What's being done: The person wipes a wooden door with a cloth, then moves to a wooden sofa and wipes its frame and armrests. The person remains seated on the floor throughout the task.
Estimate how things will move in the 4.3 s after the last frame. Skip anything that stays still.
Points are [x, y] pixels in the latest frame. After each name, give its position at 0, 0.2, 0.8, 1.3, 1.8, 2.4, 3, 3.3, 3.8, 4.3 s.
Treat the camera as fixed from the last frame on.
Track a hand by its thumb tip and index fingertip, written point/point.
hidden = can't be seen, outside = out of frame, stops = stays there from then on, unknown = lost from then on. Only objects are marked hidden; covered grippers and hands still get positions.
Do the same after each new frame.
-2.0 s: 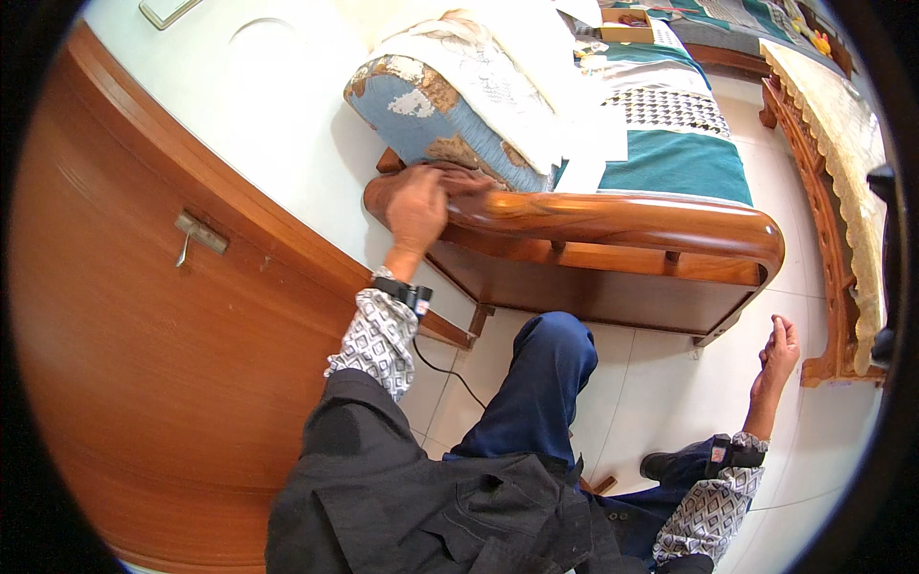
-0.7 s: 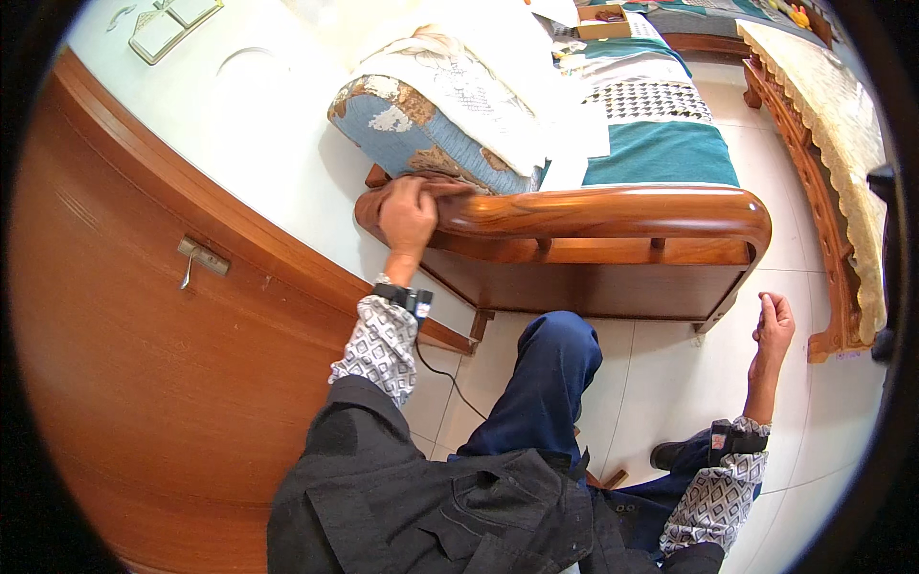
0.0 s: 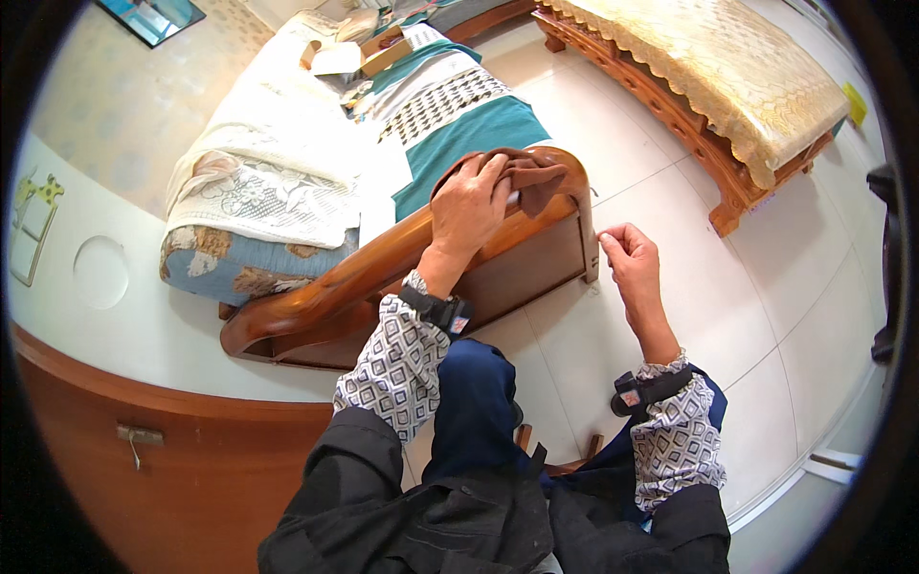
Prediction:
brown cloth: [524, 175] [562, 168] [520, 187] [253, 308] [368, 285] [271, 350] [344, 321] [384, 302] [423, 307] [471, 254]
left hand: [506, 178]/[503, 157] [560, 166]/[557, 151] [502, 202]/[506, 182] [253, 322]/[243, 310] [355, 299]/[350, 282] [285, 339]/[280, 331] [333, 328]/[330, 319] [376, 307]/[372, 295] [411, 312]/[409, 294] [452, 256]/[453, 254]
right hand: [603, 235]/[598, 241] [606, 230]/[601, 235] [632, 226]/[626, 228] [617, 224]/[610, 229] [619, 224]/[614, 227] [620, 225]/[614, 229] [620, 226]/[613, 230] stops

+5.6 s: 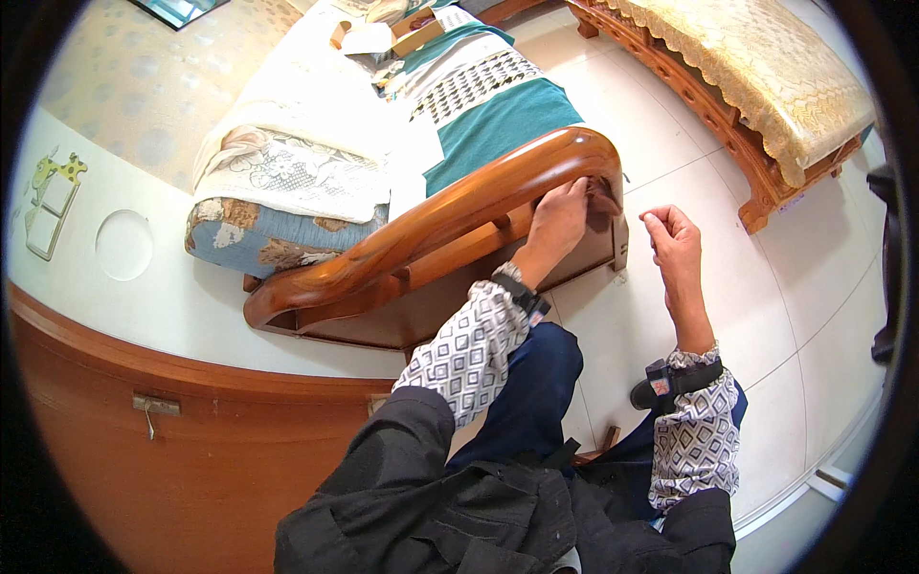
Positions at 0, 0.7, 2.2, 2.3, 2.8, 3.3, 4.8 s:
brown cloth: [597, 201] [455, 282] [344, 325] [374, 319] [390, 324] [483, 276] [454, 292]
left hand: [582, 198]/[584, 183] [444, 290]/[447, 276] [347, 325]/[331, 322] [378, 318]/[369, 318] [367, 315]/[370, 316] [483, 278]/[470, 274] [445, 300]/[442, 291]

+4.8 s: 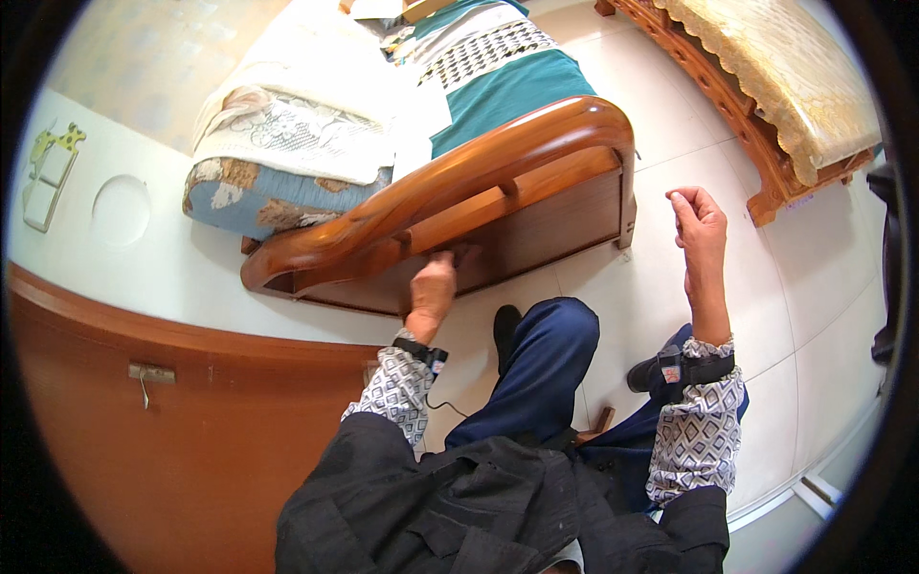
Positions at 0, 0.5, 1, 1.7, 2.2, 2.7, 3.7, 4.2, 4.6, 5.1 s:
brown cloth: [458, 258] [449, 275] [338, 300] [415, 278] [381, 295] [566, 230] [587, 210] [384, 294] [423, 282] [342, 298]
left hand: [448, 266]/[446, 257] [444, 267]/[442, 267] [339, 300]/[327, 296] [406, 281]/[398, 280] [365, 292]/[367, 287] [541, 232]/[543, 227] [567, 205]/[567, 200] [367, 287]/[370, 284] [404, 275]/[406, 277] [320, 300]/[327, 293]

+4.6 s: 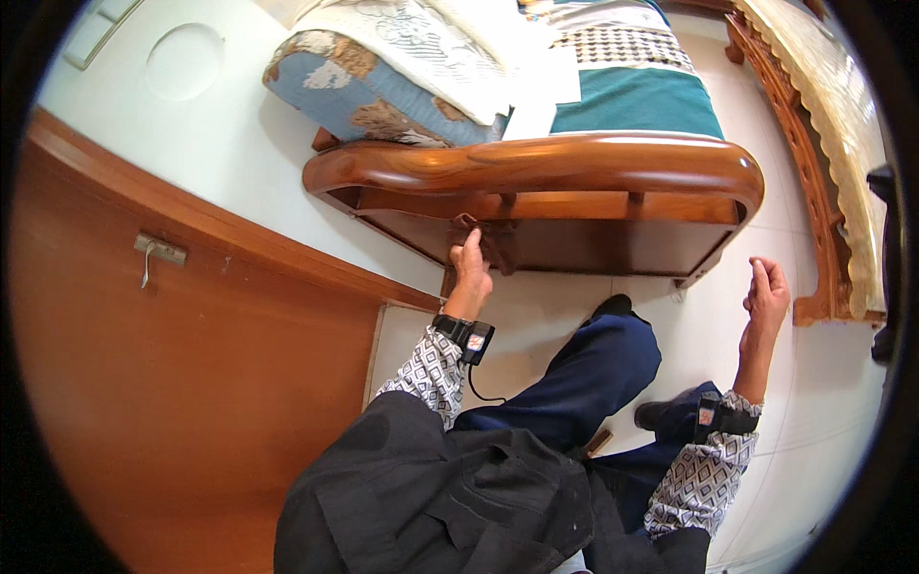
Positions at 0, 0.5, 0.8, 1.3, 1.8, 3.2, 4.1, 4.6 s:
brown cloth: [488, 241] [395, 228] [492, 249] [402, 244] [549, 268] [589, 256] [659, 254] [601, 262]
left hand: [473, 227]/[472, 230] [373, 222]/[380, 217] [468, 229]/[485, 215] [380, 232]/[393, 220] [545, 247]/[556, 241] [568, 237]/[575, 233] [648, 230]/[660, 229] [602, 254]/[611, 257]
right hand: [759, 258]/[752, 258] [755, 260]/[748, 260] [758, 264]/[750, 263] [749, 267]/[743, 270] [751, 272]/[744, 276] [754, 265]/[748, 266] stops

